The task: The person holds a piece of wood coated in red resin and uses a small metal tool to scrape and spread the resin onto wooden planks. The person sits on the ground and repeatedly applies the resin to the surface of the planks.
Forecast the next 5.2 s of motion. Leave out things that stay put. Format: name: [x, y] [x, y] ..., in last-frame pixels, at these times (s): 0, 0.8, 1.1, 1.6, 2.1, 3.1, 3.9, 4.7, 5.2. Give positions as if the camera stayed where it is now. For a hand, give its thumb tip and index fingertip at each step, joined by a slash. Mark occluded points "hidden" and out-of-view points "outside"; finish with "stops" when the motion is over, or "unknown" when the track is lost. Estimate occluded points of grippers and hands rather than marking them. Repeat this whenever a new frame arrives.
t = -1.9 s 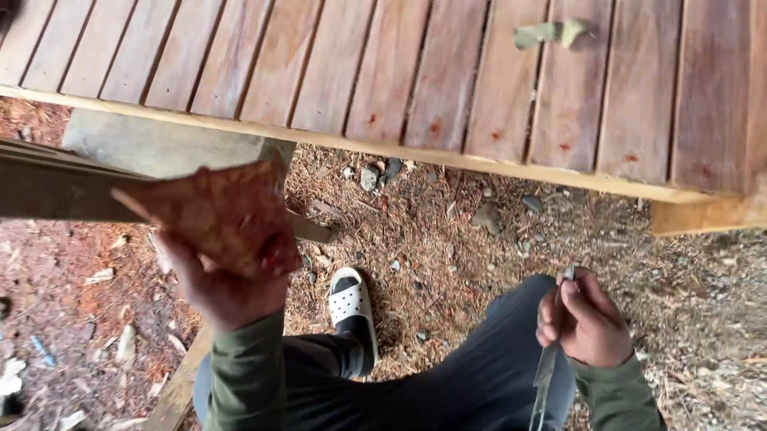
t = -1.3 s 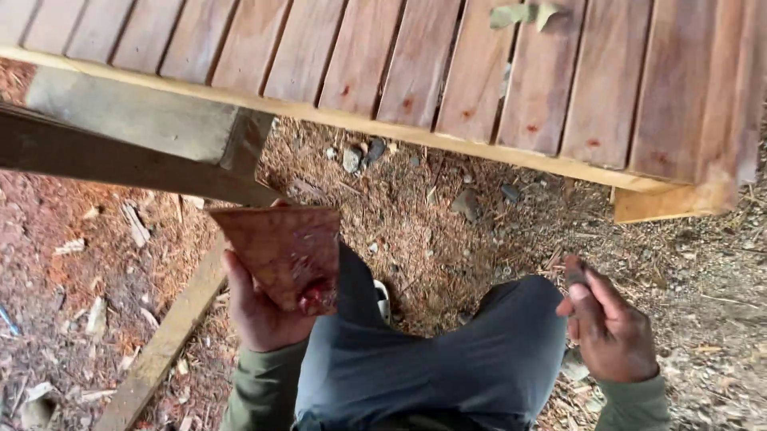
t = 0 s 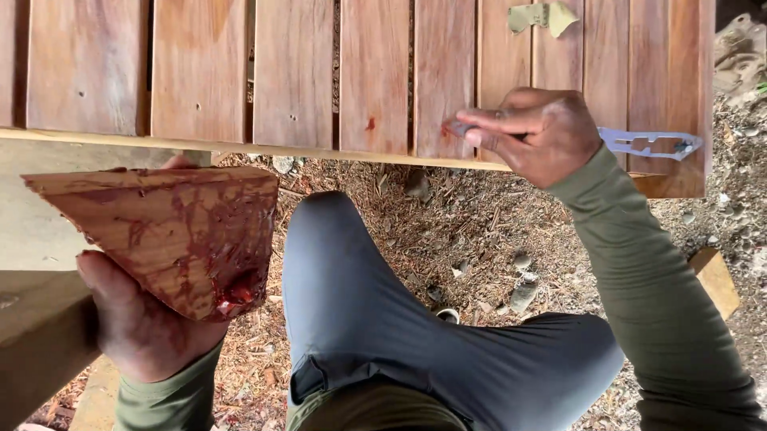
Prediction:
resin-coated wooden block: [180, 230] [180, 222] [201, 247] [247, 255] [150, 195] [129, 203] [129, 202] [141, 190] [141, 195]
metal knife with cut-out handle: [527, 134] [528, 141] [505, 29] [369, 16] [323, 21] [293, 44] [303, 58] [329, 63] [336, 99]
left hand: [91, 263]/[182, 163] [92, 240]/[183, 156] [114, 265]/[192, 187] [161, 301]/[185, 201] [38, 241]/[57, 132] [5, 246]/[1, 161] [0, 248]/outside [1, 247]/outside [10, 249]/[9, 169]
right hand: [470, 133]/[465, 107] [472, 150]/[464, 124] [459, 57]/[445, 36] [349, 54]/[317, 64] [321, 57]/[293, 88] [300, 90]/[278, 105] [322, 50]/[286, 112] [338, 56]/[281, 97] [353, 94]/[284, 111]

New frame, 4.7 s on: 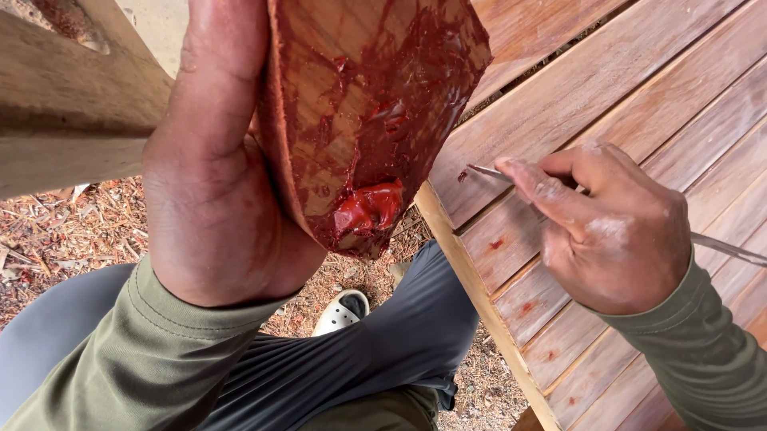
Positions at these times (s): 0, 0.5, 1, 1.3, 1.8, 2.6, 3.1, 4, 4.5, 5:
resin-coated wooden block: [366, 110] [356, 111] [354, 112] [345, 111] [347, 103] [361, 125] [361, 119] [352, 131] [349, 130] [358, 95]
metal knife with cut-out handle: [569, 192] [542, 219] [530, 228] [537, 224] [568, 182] [552, 182] [570, 182] [550, 167] [549, 178] [572, 224]
left hand: outside [209, 9]/outside [205, 0]/outside outside outside outside outside outside outside outside
right hand: [575, 193]/[502, 163] [552, 229]/[494, 175] [524, 229]/[480, 191] [551, 229]/[481, 188] [495, 180]/[504, 178] [479, 175]/[485, 178] [536, 164]/[501, 163] [566, 181]/[491, 170] [585, 182]/[490, 177] [517, 195]/[523, 161]

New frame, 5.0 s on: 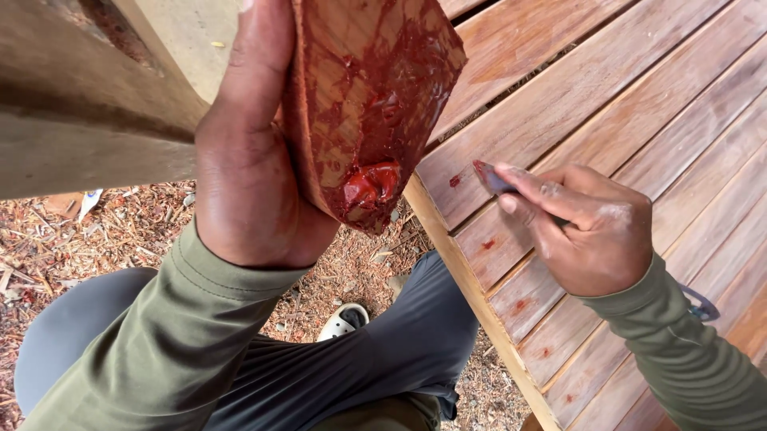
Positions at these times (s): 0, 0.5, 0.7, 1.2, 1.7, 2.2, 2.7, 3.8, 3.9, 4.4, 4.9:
resin-coated wooden block: [369, 98] [362, 100] [362, 96] [366, 88] [357, 56] [354, 53] [354, 55] [347, 75] stops
metal knife with cut-out handle: [554, 219] [523, 222] [526, 225] [530, 222] [530, 232] [504, 221] [509, 228] [527, 161] [527, 166] [550, 173] [530, 172]
left hand: outside outside outside outside [265, 1]/outside [269, 19]/outside [275, 17]/outside outside outside outside outside
right hand: [504, 196]/[507, 165] [477, 201]/[479, 177] [477, 203]/[478, 179] [467, 222]/[473, 187] [467, 201]/[481, 181] [447, 198]/[451, 172] [430, 234]/[437, 215] [495, 177]/[468, 172] [493, 179]/[467, 173] [519, 188]/[484, 175] [472, 174]/[477, 164]

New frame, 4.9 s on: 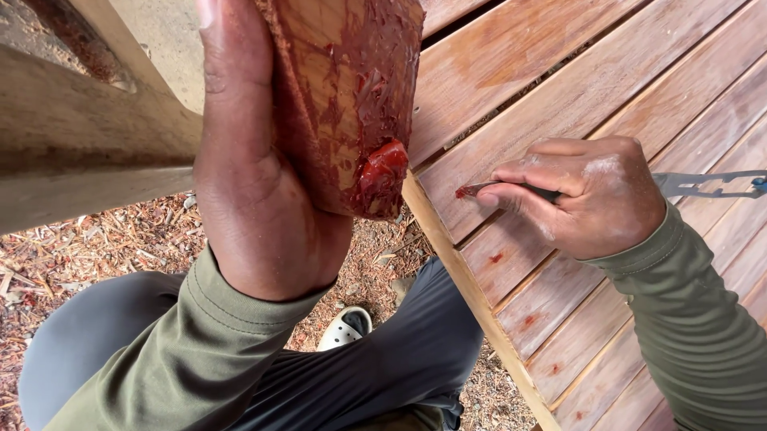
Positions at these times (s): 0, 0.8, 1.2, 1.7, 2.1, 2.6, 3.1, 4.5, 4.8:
resin-coated wooden block: [348, 96] [365, 96] [415, 43] [334, 69] [340, 80] [344, 81] [339, 80] [337, 77] [333, 74]
metal knife with cut-out handle: [545, 192] [547, 203] [653, 218] [564, 226] [555, 230] [552, 230] [554, 229] [552, 234] [547, 240]
left hand: [236, 14]/outside [248, 1]/outside unknown
right hand: [483, 192]/[488, 181] [480, 198]/[488, 185] [657, 182]/[636, 149] [509, 204]/[501, 179] [501, 206]/[508, 187] [498, 212]/[506, 191] [499, 206]/[507, 187] [499, 212]/[507, 193] [497, 216]/[505, 194]

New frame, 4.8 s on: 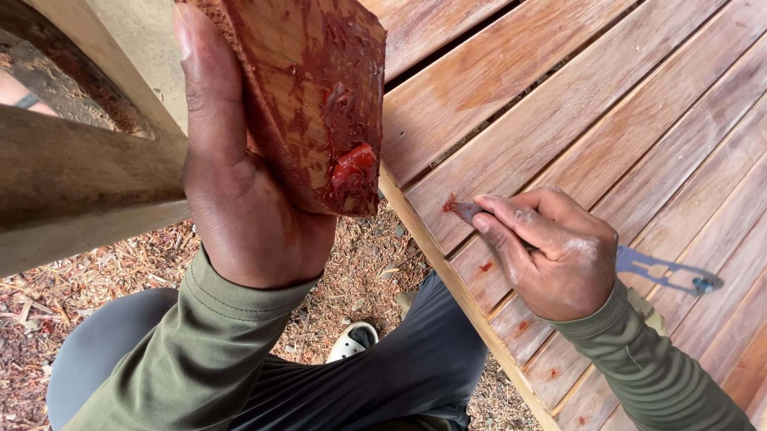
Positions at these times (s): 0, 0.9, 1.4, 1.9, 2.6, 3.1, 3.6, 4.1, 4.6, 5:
metal knife with cut-out handle: [525, 237] [529, 228] [526, 235] [529, 235] [540, 189] [497, 116] [481, 119] [467, 125] [466, 129] [512, 131]
right hand: [478, 217]/[484, 197] [476, 214]/[484, 195] [472, 222]/[478, 198] [477, 222]/[484, 197] [496, 180]/[485, 150] [460, 122]/[426, 123] [448, 129]/[414, 130] [453, 142]/[408, 139] [496, 144]/[407, 139] [477, 143]/[438, 125]

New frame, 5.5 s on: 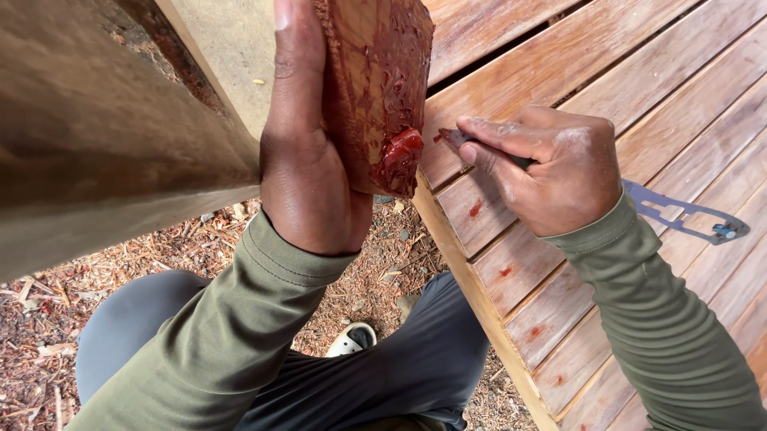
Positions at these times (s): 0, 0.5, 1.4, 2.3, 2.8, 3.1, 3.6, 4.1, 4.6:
metal knife with cut-out handle: [523, 160] [517, 165] [503, 172] [519, 160] [513, 165] [514, 162] [527, 168] [517, 163] [519, 147]
right hand: [460, 146]/[465, 121] [463, 142]/[462, 126] [449, 146]/[457, 124] [464, 133]/[472, 113] [453, 145]/[455, 124] [452, 142]/[456, 123] [462, 139]/[473, 119] [463, 135]/[468, 119] [461, 143]/[456, 135]

